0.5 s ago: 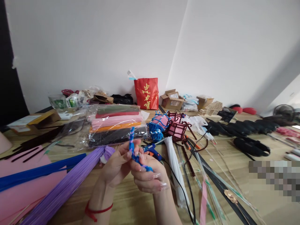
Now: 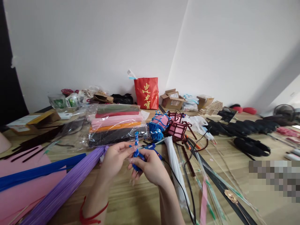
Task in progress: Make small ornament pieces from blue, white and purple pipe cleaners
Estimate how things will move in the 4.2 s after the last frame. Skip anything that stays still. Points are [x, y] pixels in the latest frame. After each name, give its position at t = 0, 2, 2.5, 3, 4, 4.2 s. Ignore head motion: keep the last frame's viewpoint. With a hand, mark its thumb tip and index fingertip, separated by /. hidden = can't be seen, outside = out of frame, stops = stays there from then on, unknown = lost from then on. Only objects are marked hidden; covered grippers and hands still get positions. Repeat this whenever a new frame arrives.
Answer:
blue and purple twisted pipe cleaner: [137, 154] [131, 153] [135, 160] [136, 145] [146, 145] [143, 144]
left hand: [138, 147]/[138, 148] [132, 139]/[132, 139] [137, 149]/[139, 148] [135, 141]/[134, 138] [150, 165]/[150, 140] unknown
right hand: [129, 160]/[130, 163] [136, 147]/[131, 157] [131, 168]/[139, 166] [139, 150]/[142, 152] [151, 140]/[147, 140] [144, 149]/[146, 141]

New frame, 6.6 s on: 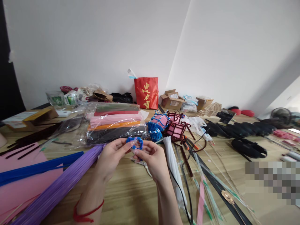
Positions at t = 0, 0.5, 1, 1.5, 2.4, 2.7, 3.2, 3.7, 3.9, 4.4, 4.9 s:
blue and purple twisted pipe cleaner: [135, 144] [130, 139] [133, 145] [138, 148] [134, 141] [135, 141] [136, 147] [138, 144] [138, 142] [140, 141] [139, 144]
left hand: [134, 143]/[135, 143] [129, 137]/[129, 137] [132, 142]/[133, 139] [136, 142]/[140, 138] [135, 143]/[134, 139] [137, 142]/[135, 139] [131, 148]/[134, 147] [136, 147]/[135, 143] [132, 145]/[137, 146] [138, 145]/[137, 132] [134, 143]/[133, 137]
right hand: [134, 151]/[137, 144] [134, 150]/[138, 147] [139, 146]/[145, 143] [138, 147]/[143, 147] [133, 152]/[137, 143] [138, 149]/[139, 144] [138, 154]/[136, 155] [144, 144]/[142, 144] [149, 139]/[141, 143] [143, 144]/[143, 140] [142, 144]/[141, 146]

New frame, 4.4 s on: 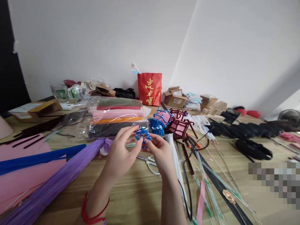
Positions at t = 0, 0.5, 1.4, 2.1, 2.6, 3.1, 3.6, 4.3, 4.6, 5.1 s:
blue and purple twisted pipe cleaner: [142, 136] [142, 138] [141, 139] [142, 138] [137, 133] [137, 141] [138, 136] [145, 135] [142, 139] [142, 137]
left hand: [140, 140]/[140, 126] [137, 137]/[135, 132] [136, 139]/[136, 140] [138, 137]/[141, 137] [132, 132]/[134, 131] [134, 138]/[138, 138] [132, 132]/[135, 131] [144, 141]/[142, 133] [145, 147]/[148, 138] [140, 136]/[140, 134]
right hand: [146, 139]/[145, 135] [144, 139]/[143, 141] [146, 141]/[143, 141] [148, 141]/[149, 135] [145, 137]/[149, 131] [134, 148]/[141, 144] [149, 136]/[152, 139] [151, 133]/[151, 136] [150, 134]/[152, 138] [149, 134]/[143, 140]

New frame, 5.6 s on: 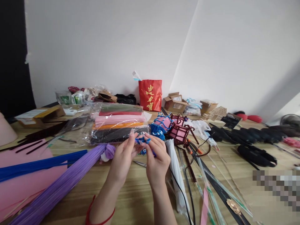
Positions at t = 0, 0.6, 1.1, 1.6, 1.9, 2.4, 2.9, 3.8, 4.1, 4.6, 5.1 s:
blue and purple twisted pipe cleaner: [143, 141] [143, 140] [146, 147] [146, 147] [141, 145] [146, 148] [142, 141] [155, 144] [151, 146] [145, 141] [147, 143]
left hand: [135, 134]/[140, 133] [139, 140]/[142, 132] [143, 145]/[148, 143] [141, 141]/[146, 140] [136, 140]/[140, 139] [142, 139]/[146, 141] [137, 137]/[137, 136] [153, 149]/[155, 142] [154, 151]/[155, 141] [145, 143]/[148, 148] [141, 148]/[149, 140]
right hand: [147, 144]/[144, 139] [146, 145]/[145, 138] [151, 140]/[149, 141] [152, 140]/[153, 150] [147, 141]/[143, 147] [153, 141]/[149, 145] [150, 143]/[147, 153] [158, 141]/[155, 152] [154, 141]/[153, 153] [150, 144]/[149, 156] [154, 144]/[146, 154]

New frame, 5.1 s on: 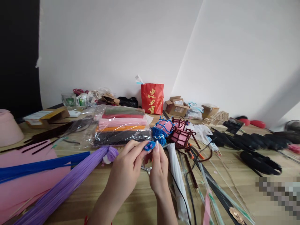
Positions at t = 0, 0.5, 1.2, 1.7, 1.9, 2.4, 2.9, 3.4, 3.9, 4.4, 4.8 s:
blue and purple twisted pipe cleaner: [150, 147] [143, 174] [131, 194] [132, 184] [133, 187] [135, 180] stops
white pipe cleaner: [119, 165] [119, 165] [119, 165] [119, 165] [120, 164] [132, 171] [132, 171] [129, 169] [131, 169] [132, 167] [140, 165]
left hand: [144, 152]/[152, 144] [142, 173]/[142, 168] [136, 178]/[135, 176] [122, 172]/[121, 166] [122, 172]/[122, 171] [131, 175]/[130, 173] [127, 174]/[127, 171] [126, 171]/[126, 165] [129, 172]/[130, 166] [122, 166]/[121, 163] [119, 164]/[118, 161]
right hand: [157, 148]/[149, 157] [147, 161]/[145, 170] [131, 189]/[130, 184] [132, 179]/[133, 181] [132, 177]/[133, 183] [136, 181]/[141, 170] [140, 175]/[138, 173] [142, 175]/[139, 174] [142, 172]/[139, 172] [152, 170]/[152, 178] [163, 164]/[161, 167]

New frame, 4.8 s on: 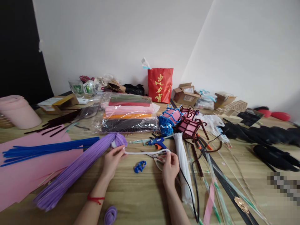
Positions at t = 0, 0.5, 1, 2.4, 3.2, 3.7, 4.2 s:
white pipe cleaner: [145, 153] [140, 177] [139, 174] [135, 168] [136, 170] [137, 169] [140, 185]
left hand: [126, 150]/[125, 147] [137, 157]/[137, 153] [140, 160]/[142, 154] [138, 156]/[135, 160] [139, 158]/[140, 159] [139, 156]/[139, 158] [140, 159]/[142, 160]
right hand: [168, 153]/[166, 155] [149, 159]/[149, 162] [145, 161]/[144, 159] [141, 164]/[141, 164] [142, 167]/[140, 168] [144, 161]/[145, 169] [141, 166]/[138, 166]

